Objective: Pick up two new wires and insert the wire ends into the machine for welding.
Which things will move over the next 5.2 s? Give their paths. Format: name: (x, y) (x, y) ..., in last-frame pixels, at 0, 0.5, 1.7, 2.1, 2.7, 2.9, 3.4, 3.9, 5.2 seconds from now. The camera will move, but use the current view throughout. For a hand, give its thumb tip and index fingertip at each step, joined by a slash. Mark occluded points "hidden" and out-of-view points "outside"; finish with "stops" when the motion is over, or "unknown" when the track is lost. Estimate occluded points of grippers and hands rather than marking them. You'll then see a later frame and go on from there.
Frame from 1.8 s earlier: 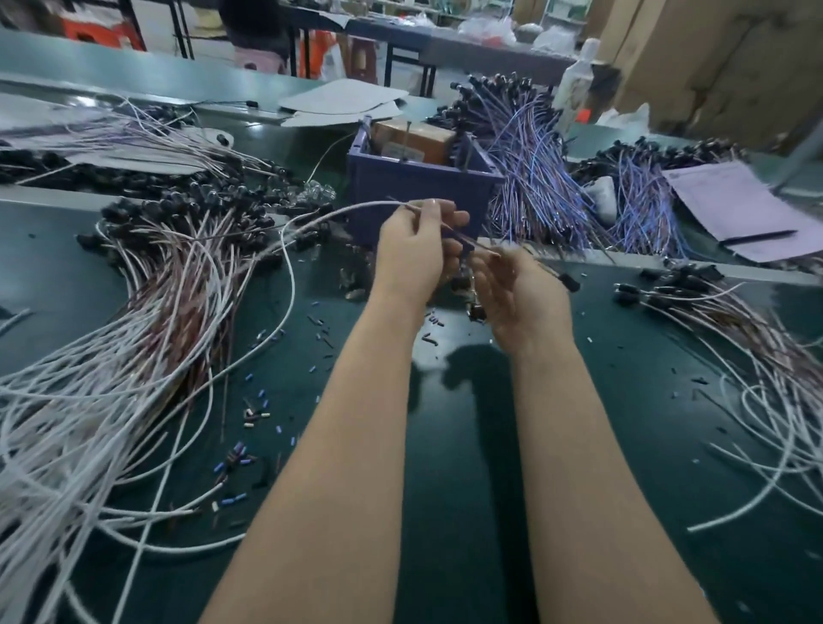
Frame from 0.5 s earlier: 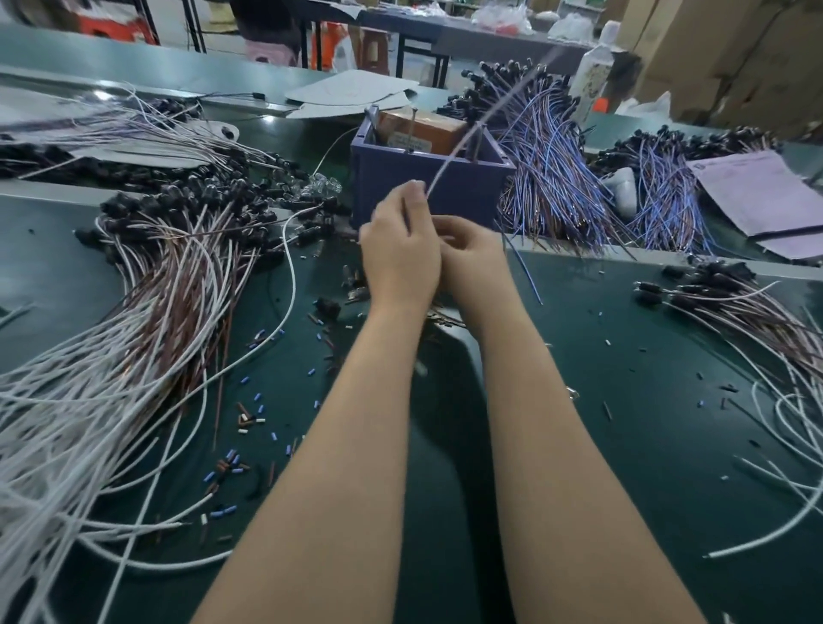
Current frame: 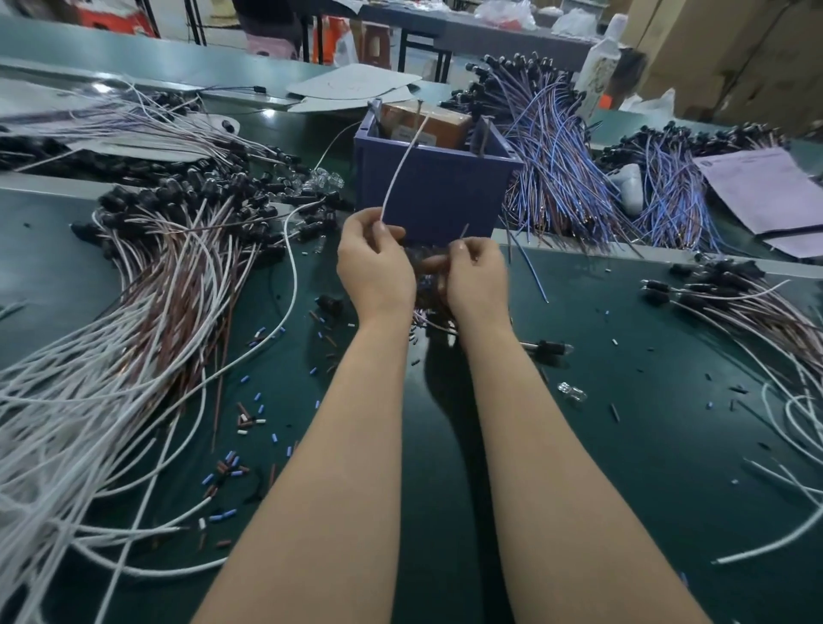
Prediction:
white and brown wire pair with black bulb socket: (418, 283) (447, 283) (447, 318) (465, 330) (470, 333) (467, 336) (443, 299) (442, 289) (460, 283)
left hand: (374, 223)/(386, 213) (435, 243)/(441, 256) (371, 211)/(379, 207) (384, 219)/(388, 208) (390, 221)/(397, 207) (390, 221)/(397, 207) (387, 221)/(395, 207) (382, 223)/(392, 208) (447, 215)/(448, 186)
right hand: (456, 245)/(449, 247) (453, 235)/(437, 241) (535, 133)/(527, 116) (538, 218)/(532, 215) (489, 251)/(503, 268) (488, 268)/(497, 277) (433, 248)/(435, 262) (464, 224)/(461, 214) (466, 231)/(451, 239)

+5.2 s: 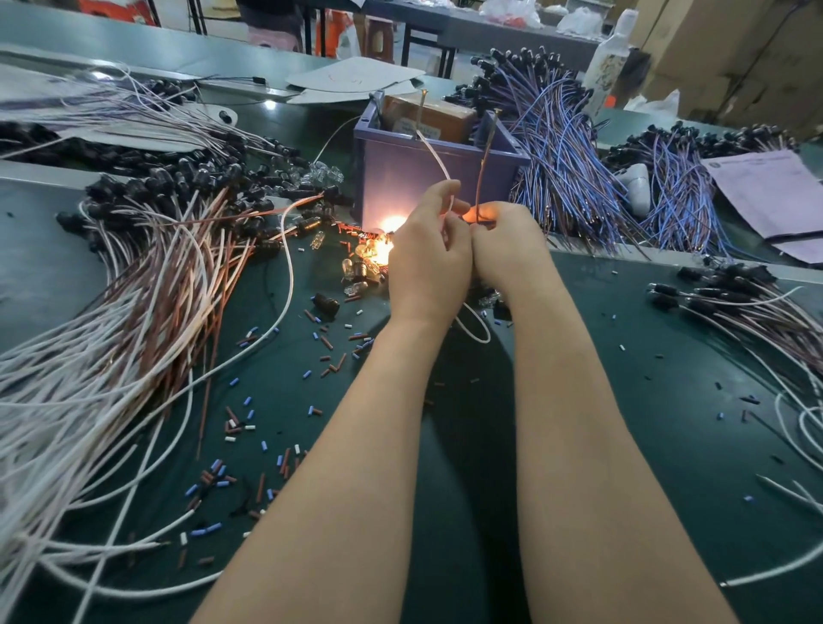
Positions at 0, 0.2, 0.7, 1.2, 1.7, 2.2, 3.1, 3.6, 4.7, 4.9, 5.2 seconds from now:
white and brown wire pair with black bulb socket: (463, 283) (470, 290) (467, 300) (454, 295) (449, 292) (452, 295) (464, 301) (479, 307) (452, 278) (457, 285) (464, 293)
left hand: (450, 212)/(453, 181) (452, 218)/(465, 190) (447, 219)/(465, 196) (454, 243)/(482, 228) (432, 238)/(455, 223) (435, 226)/(461, 219) (455, 213)/(458, 207) (479, 221)/(484, 237) (417, 207)/(432, 216) (414, 206)/(425, 216) (434, 207)/(440, 217)
right hand: (470, 229)/(454, 237) (463, 225)/(451, 224) (496, 199)/(497, 214) (523, 180)/(522, 182) (569, 170)/(527, 179) (522, 192)/(521, 196) (527, 205)/(520, 206) (550, 205)/(528, 201) (436, 219)/(427, 219) (428, 225)/(422, 234) (439, 239)/(435, 251)

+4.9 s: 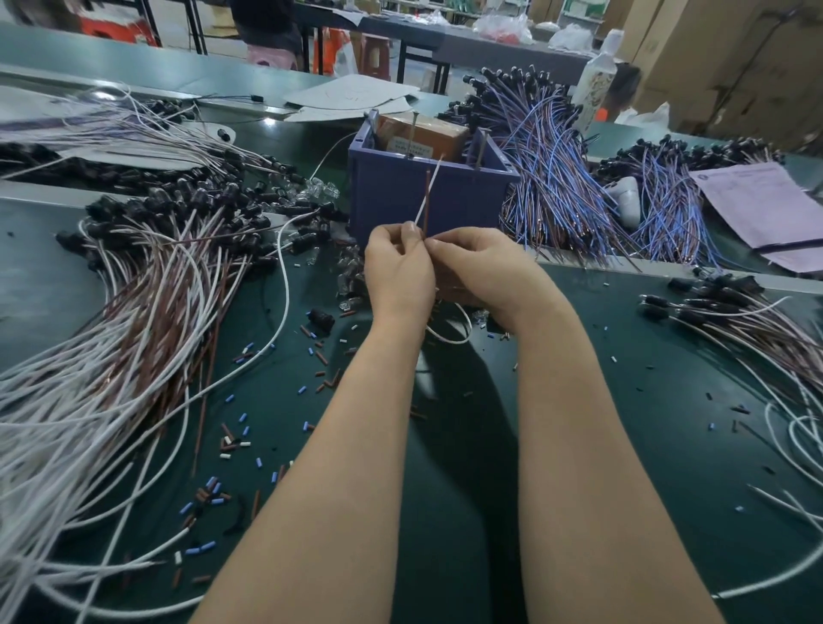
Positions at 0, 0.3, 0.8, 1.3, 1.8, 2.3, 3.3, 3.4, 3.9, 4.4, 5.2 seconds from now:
white and brown wire pair with black bulb socket: (450, 300) (457, 307) (469, 309) (467, 308) (464, 307) (465, 309) (477, 293) (477, 294) (480, 281) (511, 263) (445, 301)
left hand: (407, 223)/(418, 233) (426, 223)/(433, 234) (422, 231)/(424, 227) (419, 219)/(423, 211) (416, 218)/(419, 202) (428, 223)/(431, 205) (436, 226)/(450, 220) (440, 227)/(449, 221) (439, 222)/(434, 187) (478, 224)/(484, 286) (451, 243)/(479, 271)
right hand: (421, 242)/(415, 250) (432, 254)/(428, 266) (460, 260)/(447, 262) (463, 254)/(449, 247) (469, 253)/(450, 240) (475, 251)/(452, 238) (459, 240)/(442, 235) (459, 238)/(442, 237) (453, 223)/(435, 249) (514, 192)/(497, 201) (568, 206)/(629, 184)

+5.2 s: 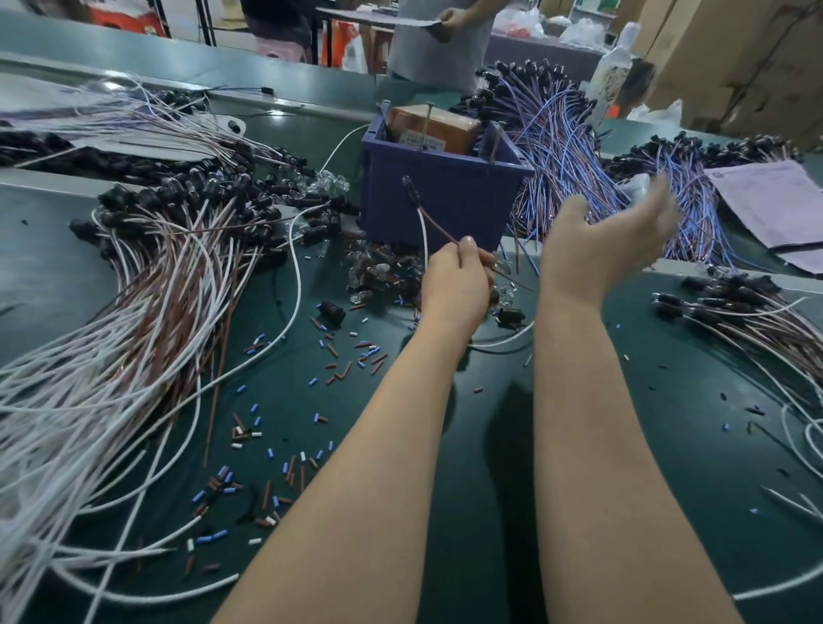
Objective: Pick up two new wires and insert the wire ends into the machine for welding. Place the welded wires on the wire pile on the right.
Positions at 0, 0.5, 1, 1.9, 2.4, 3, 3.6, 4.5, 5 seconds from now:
white and brown wire pair with black bulb socket: (457, 296) (457, 291) (485, 313) (471, 324) (473, 328) (472, 282) (457, 260) (468, 244) outside
left hand: (463, 237)/(491, 266) (485, 284)/(484, 263) (446, 203)/(441, 212) (447, 230)/(453, 225) (447, 237)/(453, 241) (396, 210)/(390, 224) (414, 226)/(419, 231) (378, 206)/(384, 207) (749, 264)/(759, 267)
right hand: (584, 201)/(647, 179) (455, 203)/(453, 182) (471, 227)/(452, 202) (454, 220)/(445, 193) (452, 232)/(448, 214) (449, 231)/(441, 255) (452, 241)/(440, 272) (509, 251)/(509, 275) outside

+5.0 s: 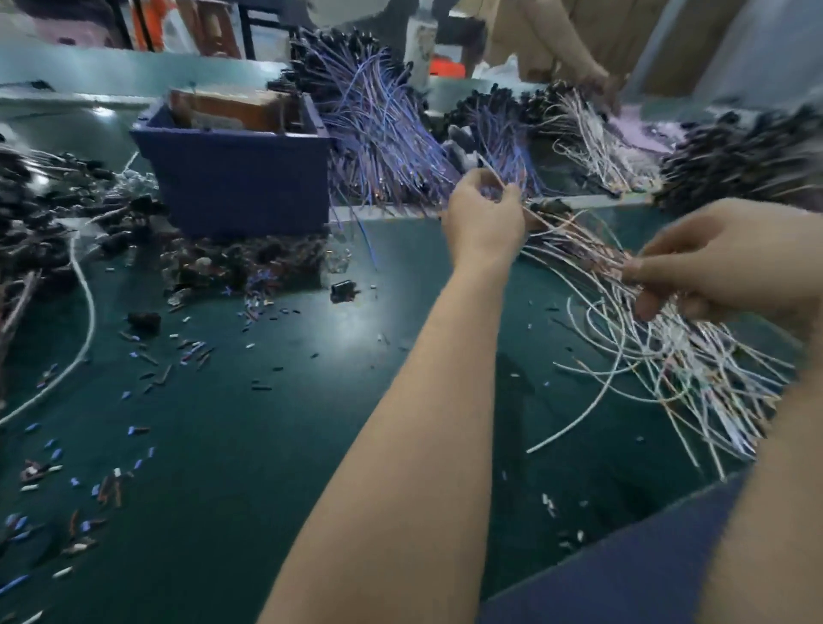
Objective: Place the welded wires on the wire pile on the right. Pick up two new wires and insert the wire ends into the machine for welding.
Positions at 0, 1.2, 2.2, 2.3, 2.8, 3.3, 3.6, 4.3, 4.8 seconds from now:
white and brown wire pair with black bulb socket: (90, 309) (90, 309) (156, 290) (134, 293) (256, 177) (215, 178) (209, 164) (279, 201) (283, 268)
left hand: (509, 191)/(512, 192) (184, 202)/(180, 183) (102, 251)/(103, 242) (110, 219)/(136, 230) (298, 116)/(296, 159) (248, 174)/(277, 179) (252, 174)/(275, 197) (262, 187)/(279, 214) (196, 198)/(205, 212)
right hand: (617, 271)/(628, 291) (243, 244)/(232, 245) (154, 273)/(142, 290) (160, 211)/(162, 264) (335, 136)/(309, 146) (335, 215)/(328, 239) (314, 167)/(326, 212) (340, 124)/(321, 129) (373, 182)/(357, 155)

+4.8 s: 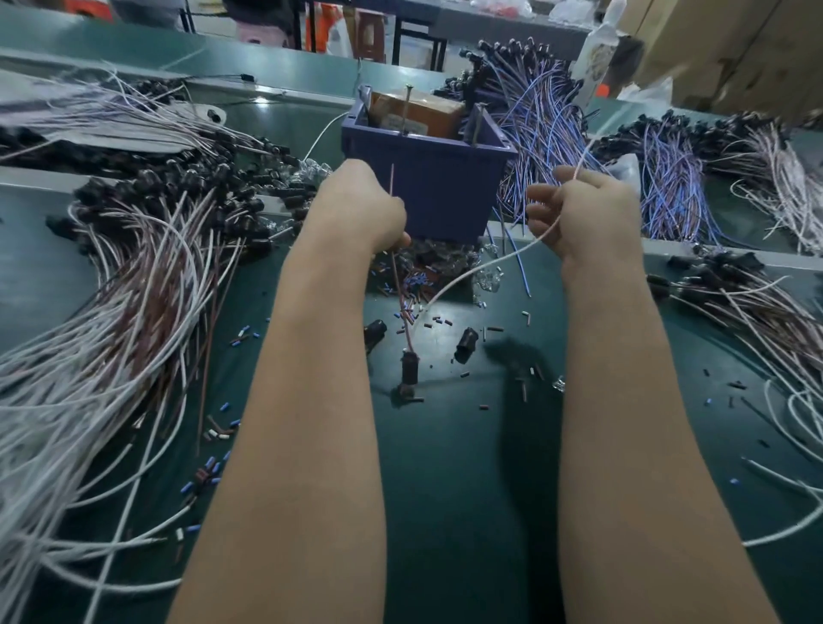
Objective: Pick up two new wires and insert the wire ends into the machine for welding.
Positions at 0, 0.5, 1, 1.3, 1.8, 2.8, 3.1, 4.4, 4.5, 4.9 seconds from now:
white and brown wire pair with black bulb socket: (457, 279) (462, 297) (468, 300) (474, 329) (472, 326) (477, 329) stops
left hand: (388, 196)/(388, 209) (389, 196)/(405, 197) (431, 175)/(438, 187) (409, 188)/(406, 176) (420, 185)/(411, 168) (423, 200)/(427, 176) (426, 204)/(430, 179) (422, 208)/(413, 150) stops
right hand: (560, 205)/(554, 175) (580, 171)/(559, 157) (543, 168)/(521, 168) (516, 207)/(492, 197) (516, 172)/(498, 179) (503, 186)/(482, 175) (504, 192)/(480, 179) (502, 198)/(480, 184) stops

